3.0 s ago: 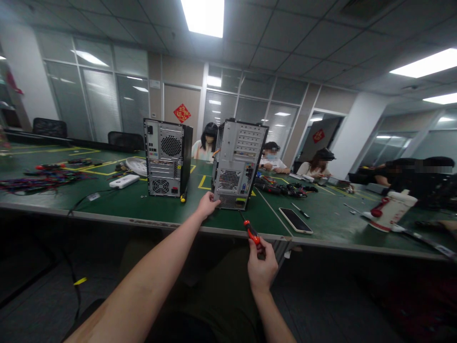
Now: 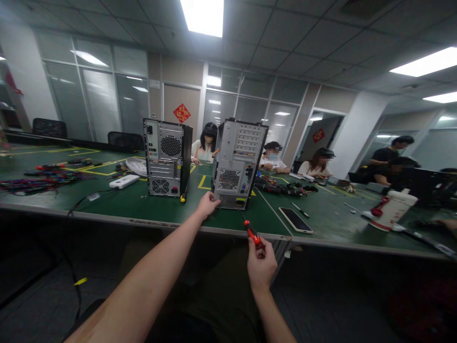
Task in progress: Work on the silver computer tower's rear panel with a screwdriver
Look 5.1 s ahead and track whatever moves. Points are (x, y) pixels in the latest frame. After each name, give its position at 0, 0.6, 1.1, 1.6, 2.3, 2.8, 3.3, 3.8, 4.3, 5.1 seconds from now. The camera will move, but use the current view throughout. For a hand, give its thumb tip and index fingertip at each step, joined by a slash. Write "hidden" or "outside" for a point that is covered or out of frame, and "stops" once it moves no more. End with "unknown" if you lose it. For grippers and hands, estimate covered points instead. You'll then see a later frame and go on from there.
left hand: (219, 201)/(215, 199) (219, 201)/(215, 199) (219, 201)/(215, 199) (219, 201)/(215, 199) (219, 201)/(215, 199) (219, 201)/(215, 199) (219, 201)/(216, 199) (219, 197)/(215, 199) (216, 191)/(216, 198) (212, 189)/(217, 194)

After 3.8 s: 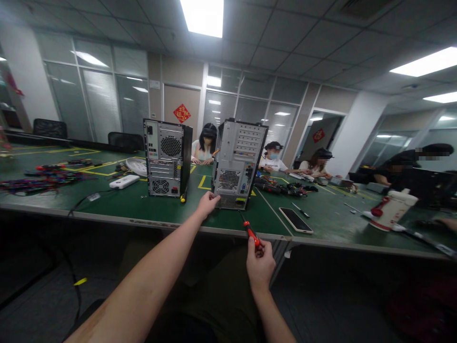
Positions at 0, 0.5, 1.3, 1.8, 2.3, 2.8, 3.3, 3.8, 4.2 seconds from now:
left hand: (219, 197)/(215, 199) (216, 192)/(216, 198) stops
right hand: (252, 239)/(255, 241) (255, 241)/(259, 233) stops

